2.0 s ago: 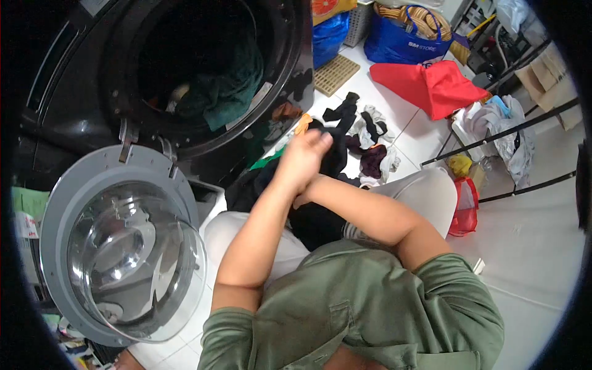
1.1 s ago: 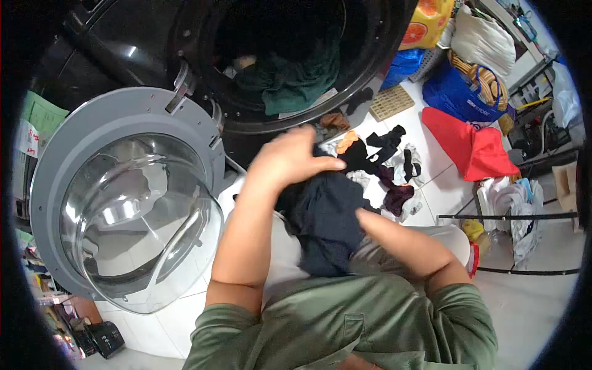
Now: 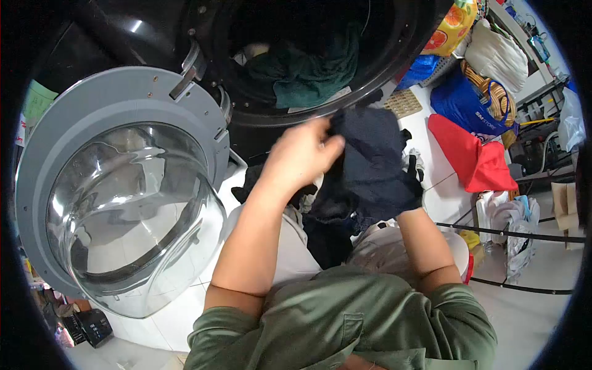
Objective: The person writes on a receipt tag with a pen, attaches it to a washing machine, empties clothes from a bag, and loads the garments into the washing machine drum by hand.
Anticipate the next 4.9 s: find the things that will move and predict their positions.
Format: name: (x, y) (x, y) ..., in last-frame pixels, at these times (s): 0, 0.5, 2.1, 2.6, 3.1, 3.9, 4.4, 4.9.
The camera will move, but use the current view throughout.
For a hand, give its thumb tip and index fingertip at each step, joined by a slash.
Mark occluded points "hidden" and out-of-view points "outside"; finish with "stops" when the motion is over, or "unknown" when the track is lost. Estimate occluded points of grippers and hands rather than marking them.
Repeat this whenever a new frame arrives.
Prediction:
large dark navy garment: (372, 162) hidden hidden hidden hidden (293, 60) hidden hidden
large black garment: (327, 242) (327, 242) (327, 242) (336, 219) (390, 125) (324, 208) hidden hidden

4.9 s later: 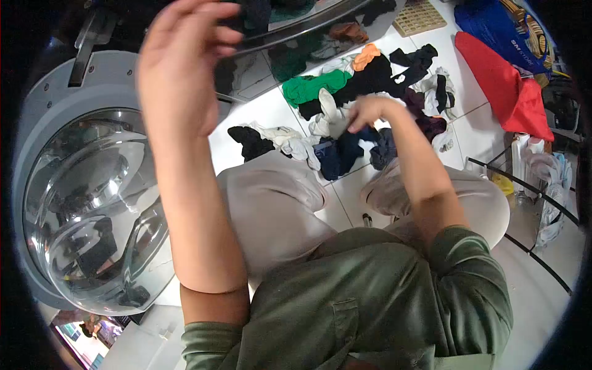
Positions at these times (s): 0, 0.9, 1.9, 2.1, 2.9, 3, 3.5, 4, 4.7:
small navy blue garment: (350, 148) (255, 51) (273, 133) (284, 117) (290, 88) (302, 97) (270, 63) hidden hidden
navy underwear with lettering: (327, 157) (340, 140) (312, 123) (322, 90) (319, 56) hidden hidden hidden hidden
slate gray underwear: (384, 148) (384, 148) (384, 98) (337, 21) outside outside outside outside outside
bright green garment: (314, 87) (314, 87) (314, 87) (314, 87) (371, 66) (353, 45) (316, 28) (303, 77) (335, 84)
black garment: (368, 81) (368, 81) (368, 81) (368, 81) (368, 81) (368, 81) (370, 86) (487, 39) (406, 34)
left hand: (203, 8)/outside (247, 1)/outside (329, 87)/(326, 36) (307, 41)/(291, 22) (311, 23)/outside (348, 66)/(308, 7) outside (271, 13)/outside (297, 11)/outside
right hand: (352, 131)/(355, 126) (336, 132)/(335, 125) (364, 87)/(383, 96) (352, 8)/(340, 24) (337, 36)/(337, 25) outside (354, 116)/(352, 112) outside (417, 130)/(418, 130)

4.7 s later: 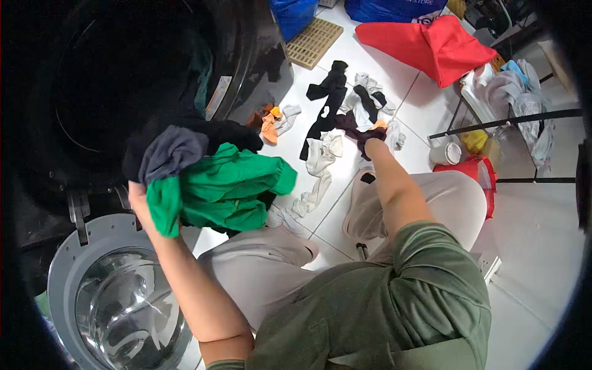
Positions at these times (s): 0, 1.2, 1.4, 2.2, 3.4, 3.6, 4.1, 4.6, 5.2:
slate gray underwear: (173, 151) (147, 135) (144, 133) hidden hidden hidden hidden hidden hidden
bright green garment: (222, 188) (221, 235) (206, 217) hidden hidden hidden hidden hidden hidden
black garment: (222, 136) (271, 185) (266, 206) hidden hidden hidden hidden hidden hidden
maroon underwear: (365, 136) (162, 154) (207, 109) hidden hidden hidden hidden hidden hidden
small black sock: (231, 229) (231, 229) (231, 229) (231, 229) (259, 155) (205, 169) hidden hidden hidden
light gray sock: (395, 136) (395, 136) (395, 136) (395, 136) (395, 136) (395, 136) (395, 136) (395, 136) (366, 114)
left hand: (165, 167)/(145, 142) (127, 166)/(164, 142) (134, 171)/(140, 172) (135, 305)/(125, 290) (140, 224)/(138, 211) (186, 195)/(137, 165) (83, 103)/(87, 99) (99, 113)/(105, 100) (288, 121)/(295, 101)
right hand: (364, 147)/(366, 145) (207, 233)/(187, 149) (194, 183)/(194, 161) (110, 128)/(113, 121) (247, 143)/(241, 150) (162, 171)/(154, 173) (423, 133)/(420, 126) (397, 162)/(403, 142) (380, 128)/(372, 114)

